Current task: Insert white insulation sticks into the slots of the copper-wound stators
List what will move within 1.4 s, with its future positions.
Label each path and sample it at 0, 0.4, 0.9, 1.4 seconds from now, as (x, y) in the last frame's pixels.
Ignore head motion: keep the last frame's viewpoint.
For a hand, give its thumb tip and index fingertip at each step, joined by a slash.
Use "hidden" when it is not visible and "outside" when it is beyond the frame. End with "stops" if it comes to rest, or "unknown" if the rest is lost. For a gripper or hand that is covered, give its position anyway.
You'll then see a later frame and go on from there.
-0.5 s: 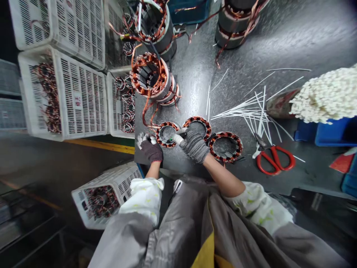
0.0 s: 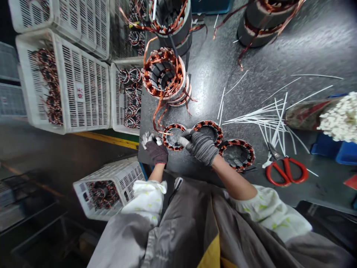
green and black pen: hidden (186, 136) (236, 181) (336, 261)
left hand: (158, 142)/(152, 138) (148, 142)/(147, 139) (219, 203)/(209, 174) outside/(294, 241)
right hand: (178, 139)/(181, 138) (193, 133)/(193, 136) (264, 182)/(258, 174) outside/(344, 232)

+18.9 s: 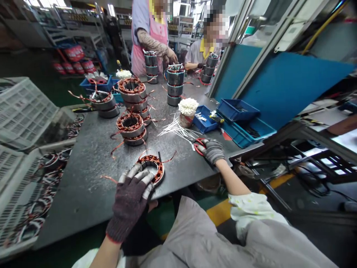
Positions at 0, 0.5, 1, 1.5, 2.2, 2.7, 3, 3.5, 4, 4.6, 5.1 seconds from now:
red-handled scissors: (199, 146) (209, 143) stops
cup of white insulation sticks: (187, 112) (187, 112) (186, 110) (186, 112) (176, 132) (175, 129) stops
white insulation stick: hidden hidden hidden hidden hidden hidden (187, 132) (176, 184) (173, 184) (168, 181) (163, 185)
left hand: (149, 185)/(154, 175) (151, 184)/(154, 175) (151, 183)/(154, 175) (151, 182)/(154, 175) (152, 183)/(156, 175) (153, 181)/(155, 173) (155, 190)/(159, 177) (156, 187)/(158, 177) (158, 186)/(158, 174) (160, 177)/(160, 171) (162, 182)/(164, 174)
right hand: (199, 145)/(201, 142) (187, 120)/(189, 116) (186, 118)/(188, 114) (185, 119)/(188, 115) (177, 140)/(179, 135) (184, 136)/(183, 136) (190, 128)/(190, 128) (193, 208)/(186, 210) (187, 206)/(180, 209) (169, 178)/(168, 177) (165, 181)/(166, 180)

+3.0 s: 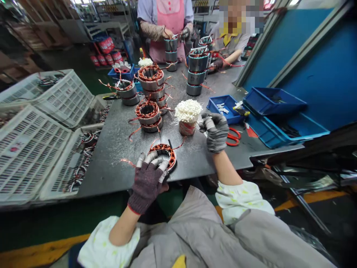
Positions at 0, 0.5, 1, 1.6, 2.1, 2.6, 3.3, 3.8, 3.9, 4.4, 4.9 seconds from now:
copper-wound stator with black-sleeved lead: (162, 159) (163, 156) (164, 156) (164, 156) (164, 155) (164, 155) (163, 157) (168, 159) (169, 161) (167, 161) (165, 160)
white insulation stick: (200, 121) (181, 169) (178, 169) (174, 166) (169, 168) (170, 167) (167, 167) (175, 164) (175, 162) (173, 154) (182, 137)
left hand: (164, 173)/(169, 162) (165, 171)/(168, 162) (167, 170)/(168, 159) (169, 162)/(170, 157) (171, 167)/(173, 160) (172, 171)/(175, 161) (170, 170)/(172, 162) (175, 177)/(176, 170) (173, 178)/(175, 171) (169, 179)/(173, 174) (170, 176)/(175, 168)
right hand: (206, 118)/(205, 118) (198, 196)/(190, 196) (191, 193)/(184, 194) (177, 164)/(177, 164) (174, 167)/(175, 166) (174, 166)/(173, 164) (176, 166)/(177, 168) (180, 163)/(179, 160) (183, 159)/(179, 154) (174, 161)/(174, 164) (196, 115)/(199, 114)

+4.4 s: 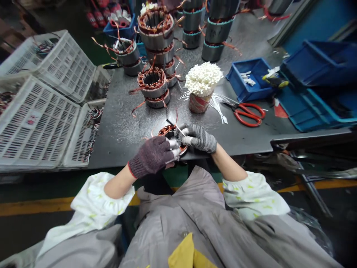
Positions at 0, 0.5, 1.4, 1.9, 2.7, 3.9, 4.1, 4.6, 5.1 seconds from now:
copper-wound stator with black-sleeved lead: (172, 140) (170, 139) (169, 133) (169, 133) (168, 133) (167, 132) (168, 135) stops
white insulation stick: (180, 131) (192, 111) stops
white insulation stick: hidden hidden (182, 147) (180, 147) (181, 144) (183, 133) (192, 130) stops
left hand: (174, 158)/(179, 153) (175, 155)/(181, 147) (174, 149)/(176, 142) (174, 145)/(173, 137) (176, 142)/(178, 138) (177, 144)/(176, 142) (164, 150)/(168, 139) (165, 156)/(172, 148) (171, 152)/(174, 143)
right hand: (180, 140)/(180, 143) (212, 84)/(215, 84) (191, 164)/(186, 168) (186, 150)/(181, 152) (182, 144)/(184, 146) (174, 134)/(172, 134) (177, 141)/(170, 134) (175, 141)/(173, 140) (212, 80)/(216, 80)

